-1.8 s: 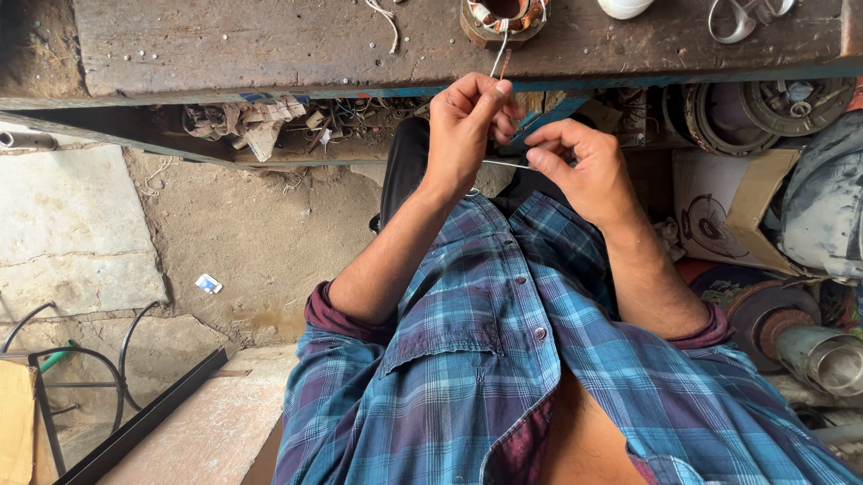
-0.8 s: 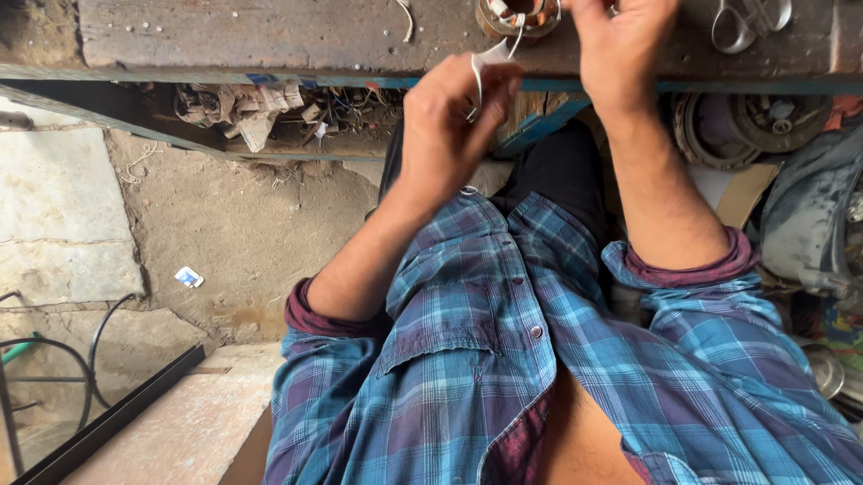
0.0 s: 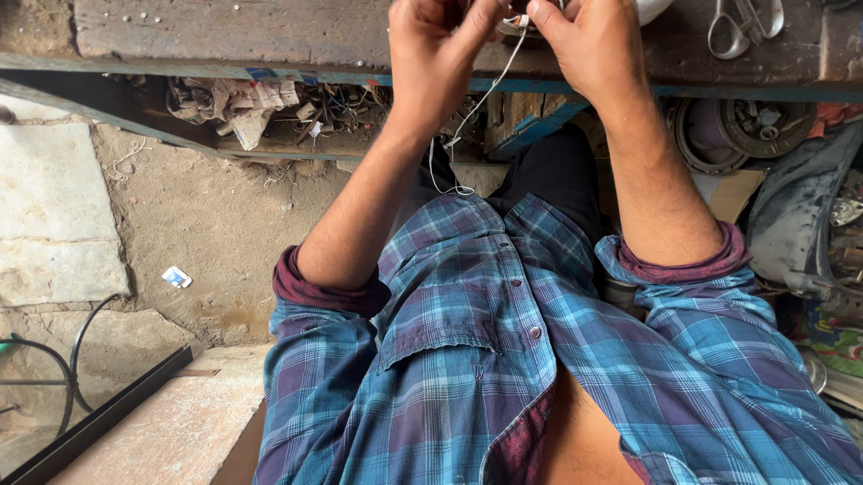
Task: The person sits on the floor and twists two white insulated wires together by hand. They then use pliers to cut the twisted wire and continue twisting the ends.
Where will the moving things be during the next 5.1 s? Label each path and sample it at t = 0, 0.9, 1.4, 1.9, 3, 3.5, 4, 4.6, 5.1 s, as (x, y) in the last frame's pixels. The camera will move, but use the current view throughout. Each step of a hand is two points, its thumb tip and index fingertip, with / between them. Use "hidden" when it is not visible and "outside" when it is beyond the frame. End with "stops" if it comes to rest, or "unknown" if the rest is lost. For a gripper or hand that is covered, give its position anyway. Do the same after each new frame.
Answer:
white lacing string: (483, 97) (492, 98) (515, 65) (507, 50) (518, 40) (501, 109) (520, 93) (494, 95) (503, 48)
left hand: outside/(492, 15) (476, 2)/(462, 24) (536, 55)/(508, 54) (517, 51)/(507, 58) (521, 58)/(507, 61) (511, 35)/(499, 41) (503, 23)/(496, 23) (502, 27)/(495, 24) (479, 23)/(485, 33)

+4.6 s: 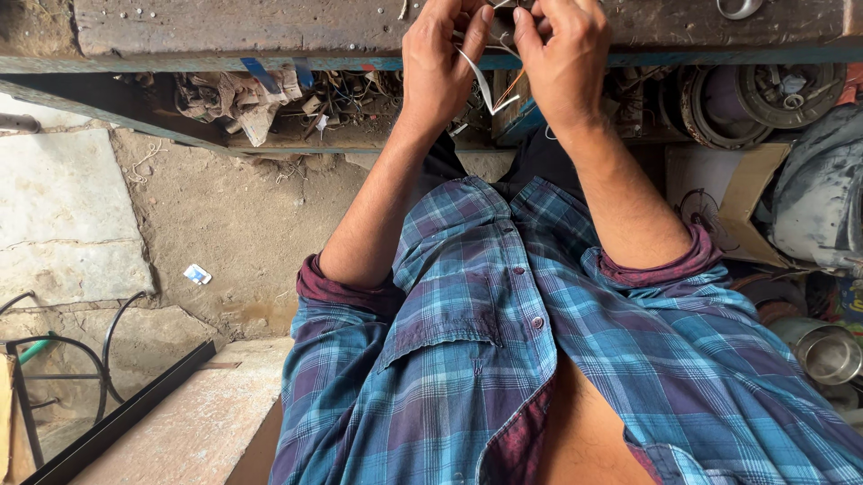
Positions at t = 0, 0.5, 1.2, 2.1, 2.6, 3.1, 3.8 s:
white lacing string: (484, 84) (489, 34) (566, 70) (584, 121) (547, 83) (645, 128) (644, 177)
copper-wound motor stator: (504, 5) (504, 5) (504, 5) (504, 5) (504, 5) (504, 5) outside
left hand: (488, 12)/(481, 10) (462, 10)/(469, 20) outside/(527, 1) (553, 0)/(544, 20) unknown
right hand: (516, 10)/(533, 16) (532, 35)/(552, 11) (593, 208)/(590, 196) (656, 202)/(672, 191) (586, 152)/(578, 161) (779, 217)/(755, 229) (777, 279)/(753, 289)

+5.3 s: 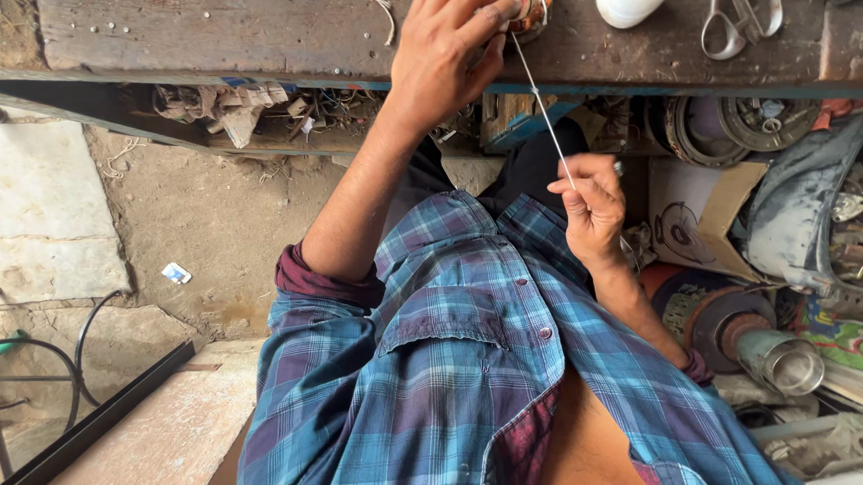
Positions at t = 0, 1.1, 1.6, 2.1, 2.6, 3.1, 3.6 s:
white lacing string: (542, 108) (520, 102) (516, 106) (517, 123) (500, 175) (509, 148) (519, 146)
copper-wound motor stator: (526, 18) (525, 11) (525, 16) (507, 23) stops
left hand: (493, 37)/(508, 8) (503, 19)/(508, 2) (501, 54)/(505, 24) (525, 209)/(510, 161) (492, 146)/(480, 132) (550, 213)/(558, 200) (575, 206)/(575, 175)
right hand: (562, 189)/(552, 187) (576, 133)/(562, 164) (561, 139)/(548, 168) (558, 195)/(538, 216) (615, 209)/(613, 204) (594, 189)/(594, 175) (585, 192)/(586, 175)

